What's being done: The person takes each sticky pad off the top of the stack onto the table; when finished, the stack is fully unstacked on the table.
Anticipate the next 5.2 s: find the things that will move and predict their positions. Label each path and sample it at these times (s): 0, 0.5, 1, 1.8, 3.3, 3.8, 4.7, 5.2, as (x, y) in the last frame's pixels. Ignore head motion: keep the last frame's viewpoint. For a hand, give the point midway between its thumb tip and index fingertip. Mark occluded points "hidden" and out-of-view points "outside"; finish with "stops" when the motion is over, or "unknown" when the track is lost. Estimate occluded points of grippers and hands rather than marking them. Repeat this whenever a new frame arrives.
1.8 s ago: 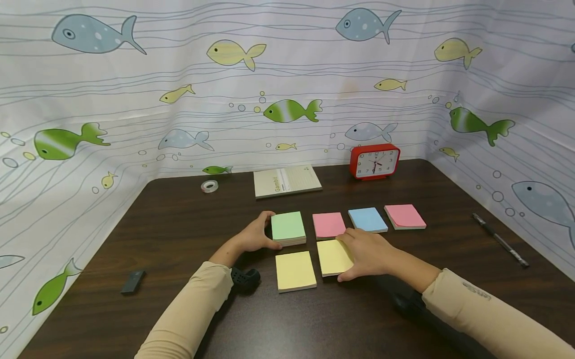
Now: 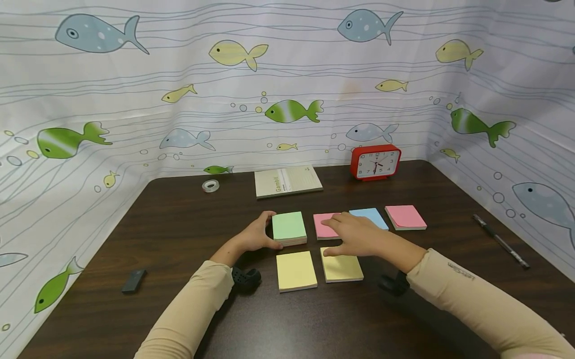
green sticky pad: (288, 225) (288, 225) (288, 225) (288, 225) (288, 225) (294, 224) (303, 231) (309, 235)
right hand: (319, 241) (309, 238) (299, 228) (287, 223) (286, 230) (292, 228) (302, 234) (308, 239)

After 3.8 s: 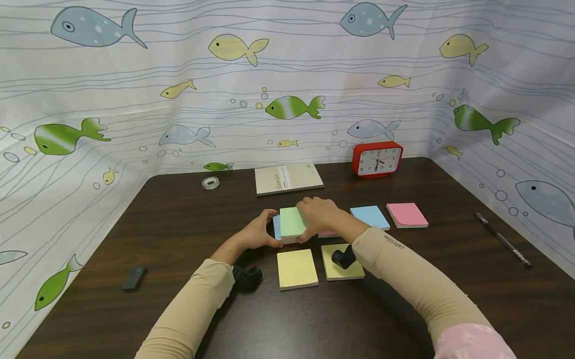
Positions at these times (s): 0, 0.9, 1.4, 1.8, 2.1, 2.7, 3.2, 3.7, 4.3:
green sticky pad: (295, 222) (305, 229) (311, 234) (317, 236) (324, 238) (335, 242) (350, 245) (365, 248) (384, 252)
right hand: (293, 226) (303, 233) (309, 237) (314, 238) (320, 241) (333, 246) (346, 249) (362, 252) (380, 256)

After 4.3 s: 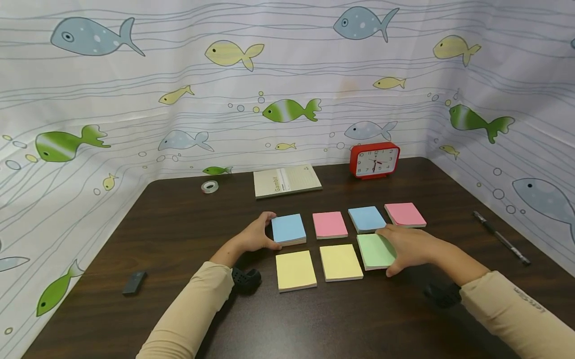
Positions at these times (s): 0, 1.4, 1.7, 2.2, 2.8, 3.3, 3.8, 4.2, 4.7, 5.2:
blue sticky pad: (288, 228) (288, 228) (288, 228) (288, 228) (288, 228) (285, 228) (287, 225) (292, 225) (301, 228) (310, 235)
right hand: (377, 256) (349, 240) (329, 237) (304, 231) (287, 230) (285, 231) (287, 227) (293, 226) (302, 230) (311, 236)

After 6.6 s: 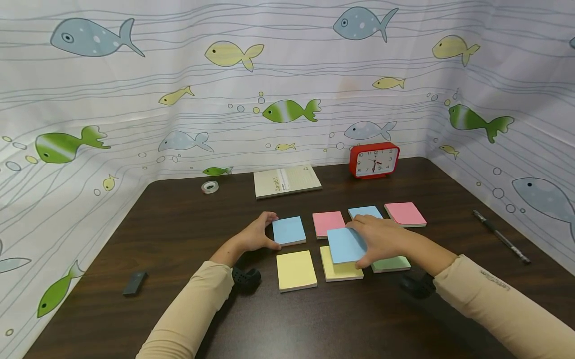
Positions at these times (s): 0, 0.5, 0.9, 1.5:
blue sticky pad: (347, 245) (361, 246) (375, 246) (398, 249)
right hand: (347, 249) (361, 250) (375, 250) (398, 252)

